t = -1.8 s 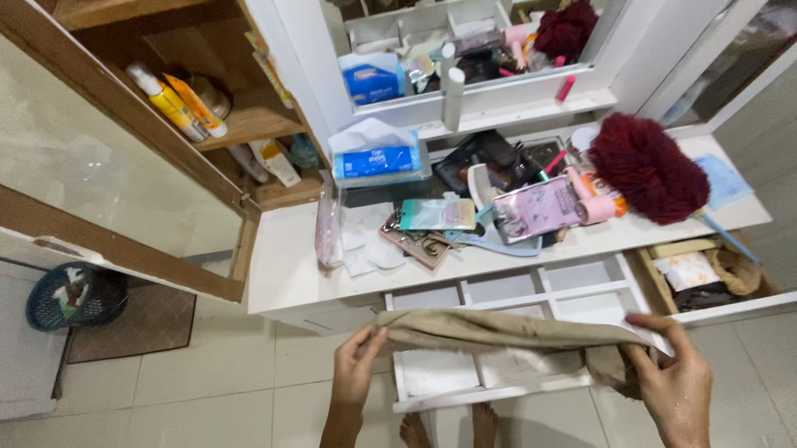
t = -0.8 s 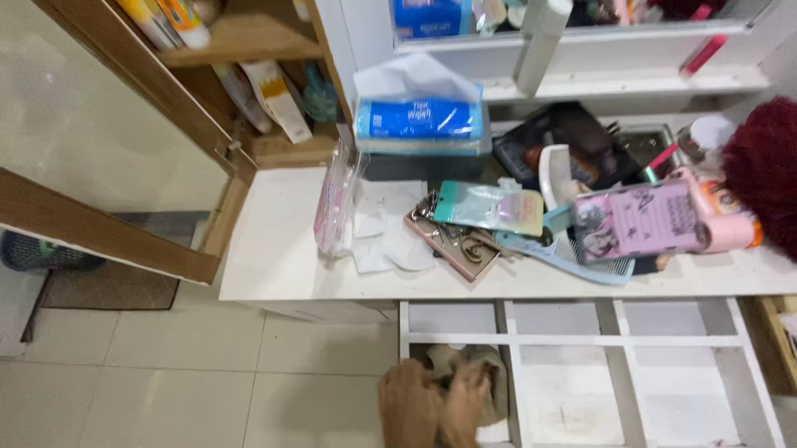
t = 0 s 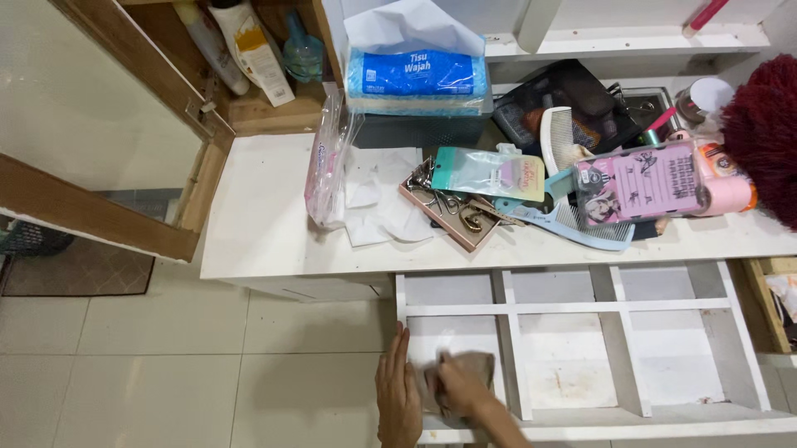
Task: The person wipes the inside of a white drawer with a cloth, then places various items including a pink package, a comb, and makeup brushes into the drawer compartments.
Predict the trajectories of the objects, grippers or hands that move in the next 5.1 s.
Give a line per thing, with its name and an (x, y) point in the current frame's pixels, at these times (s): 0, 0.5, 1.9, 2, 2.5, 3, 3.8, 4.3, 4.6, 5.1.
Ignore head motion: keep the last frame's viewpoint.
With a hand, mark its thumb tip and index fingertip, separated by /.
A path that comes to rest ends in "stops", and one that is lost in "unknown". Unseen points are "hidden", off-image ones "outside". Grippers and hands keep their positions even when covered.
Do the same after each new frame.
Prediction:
khaki cleaning cloth: (461, 381) (446, 376) (477, 348) (473, 356) (455, 386) (653, 365) (555, 353) (540, 370) (540, 343) (563, 383)
left hand: (405, 363)/(406, 329) (407, 365)/(403, 330) (419, 369)/(410, 328) (418, 370)/(408, 327) (416, 367)/(407, 329) (420, 359)/(405, 325) (531, 338)/(535, 298) (538, 330)/(539, 297) (544, 335)/(541, 299) (542, 326)/(540, 299)
right hand: (448, 386)/(433, 377) (430, 388)/(417, 374) (486, 352)/(488, 319) (459, 334)/(475, 319) (455, 374)/(447, 366) (683, 374)/(646, 338) (557, 389)/(535, 352) (550, 376)/(536, 360) (550, 365)/(544, 348) (586, 394)/(569, 365)

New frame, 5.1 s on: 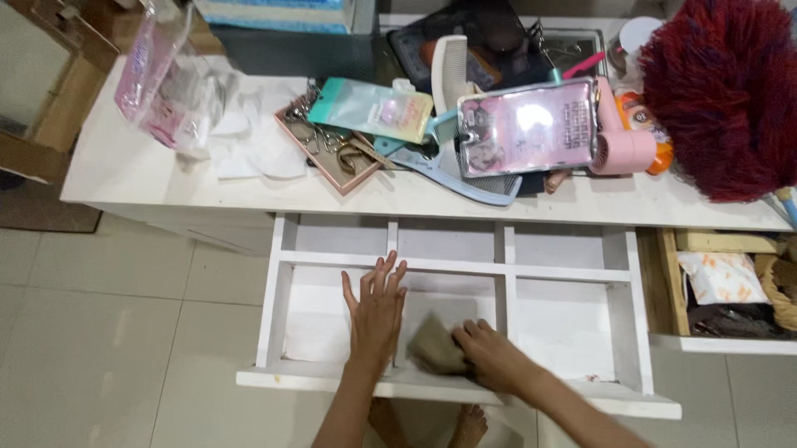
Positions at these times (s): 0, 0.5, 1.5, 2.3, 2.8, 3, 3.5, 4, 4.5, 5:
khaki cleaning cloth: (438, 346) (426, 339) (430, 305) (437, 351) (432, 291) (426, 292) (432, 319) (418, 299) (456, 307) (469, 323)
right hand: (459, 359)/(448, 329) (446, 343)/(428, 320) (438, 314)/(423, 278) (474, 349)/(458, 338) (421, 320)/(417, 300) (405, 328)/(403, 304) (403, 334)/(407, 316) (423, 307)/(425, 281) (451, 316)/(452, 300) (475, 347)/(467, 338)

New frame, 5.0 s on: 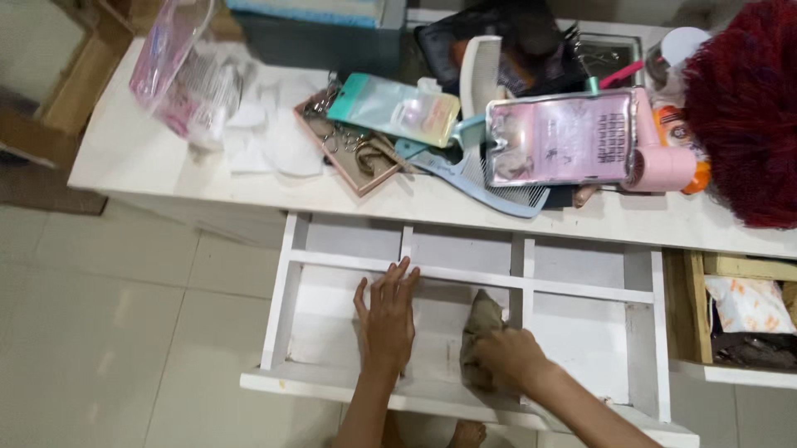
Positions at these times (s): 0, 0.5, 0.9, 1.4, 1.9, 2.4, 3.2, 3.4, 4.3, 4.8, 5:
khaki cleaning cloth: (482, 336) (451, 345) (436, 321) (433, 302) (462, 361) (438, 314) (476, 321) (464, 333) (463, 313) (472, 306) (445, 308)
right hand: (488, 362)/(480, 352) (450, 376)/(449, 344) (424, 351)/(422, 319) (450, 322)/(429, 292) (467, 367)/(471, 349) (433, 325)/(424, 288) (483, 329)/(490, 314) (467, 332)/(478, 327) (462, 333)/(478, 321) (485, 331)/(504, 296) (435, 328)/(436, 319)

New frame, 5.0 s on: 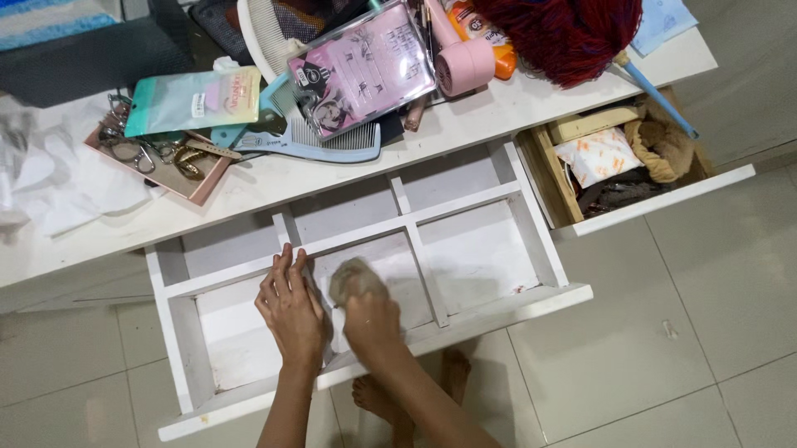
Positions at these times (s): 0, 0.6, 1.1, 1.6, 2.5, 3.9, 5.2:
khaki cleaning cloth: (354, 284) (368, 285) (351, 274) (458, 292) (464, 272) (464, 284) (395, 274)
left hand: (308, 283)/(300, 253) (308, 294)/(302, 256) (307, 288)/(302, 254) (307, 283)/(303, 255) (310, 289)/(307, 258) (306, 281)/(303, 252) (296, 298)/(296, 248)
right hand: (350, 307)/(350, 298) (357, 321)/(360, 313) (357, 296)/(339, 274) (459, 277)/(440, 258) (455, 265)/(450, 246) (485, 286)/(453, 279) (397, 297)/(387, 282)

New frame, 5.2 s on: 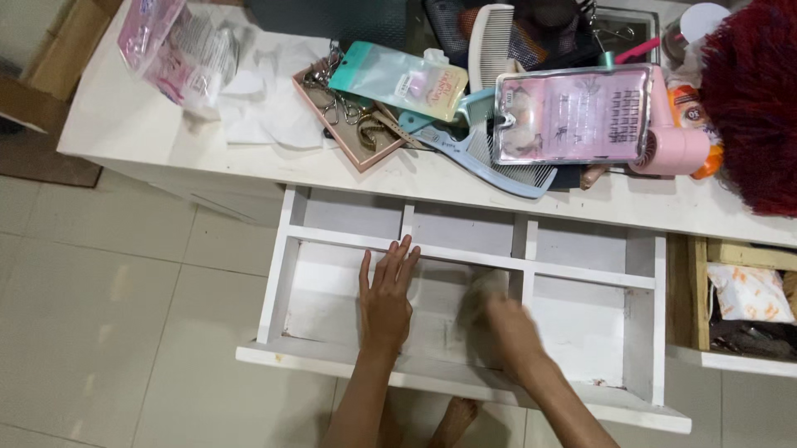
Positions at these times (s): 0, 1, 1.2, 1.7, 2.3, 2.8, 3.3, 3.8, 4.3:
khaki cleaning cloth: (483, 311) (473, 334) (449, 321) (517, 280) (298, 244) (277, 292) (278, 314) (347, 371) (543, 421)
left hand: (392, 292)/(417, 248) (398, 312)/(404, 274) (402, 325)/(404, 284) (390, 319)/(374, 275) (253, 293)/(260, 287) (239, 289)/(239, 271) (223, 294)/(238, 276) (284, 336)/(301, 322) (475, 396)/(471, 373)
right hand: (477, 335)/(471, 315) (480, 331)/(469, 307) (419, 338)/(413, 314) (542, 289)/(543, 263) (306, 269)/(296, 236) (277, 296)/(265, 288) (281, 329)/(283, 290) (362, 377)/(344, 346) (557, 423)/(553, 406)

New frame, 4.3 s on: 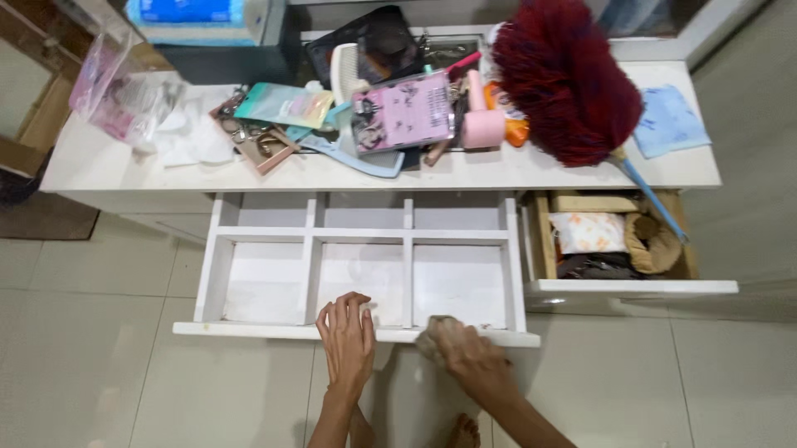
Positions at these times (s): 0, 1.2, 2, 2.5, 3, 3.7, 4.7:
khaki cleaning cloth: (438, 339) (496, 313) (410, 241) (371, 278) (367, 225) (331, 270) (368, 271)
left hand: (365, 314)/(366, 301) (329, 308)/(308, 271) (316, 294)/(310, 275) (293, 285)/(277, 258) (281, 286)/(267, 256) (284, 280)/(295, 257) (293, 282)/(300, 258)
right hand: (450, 339)/(444, 326) (502, 335)/(496, 292) (425, 249)/(421, 224) (365, 284)/(364, 262) (363, 238)/(344, 215) (337, 296)/(335, 259) (369, 278)/(359, 272)

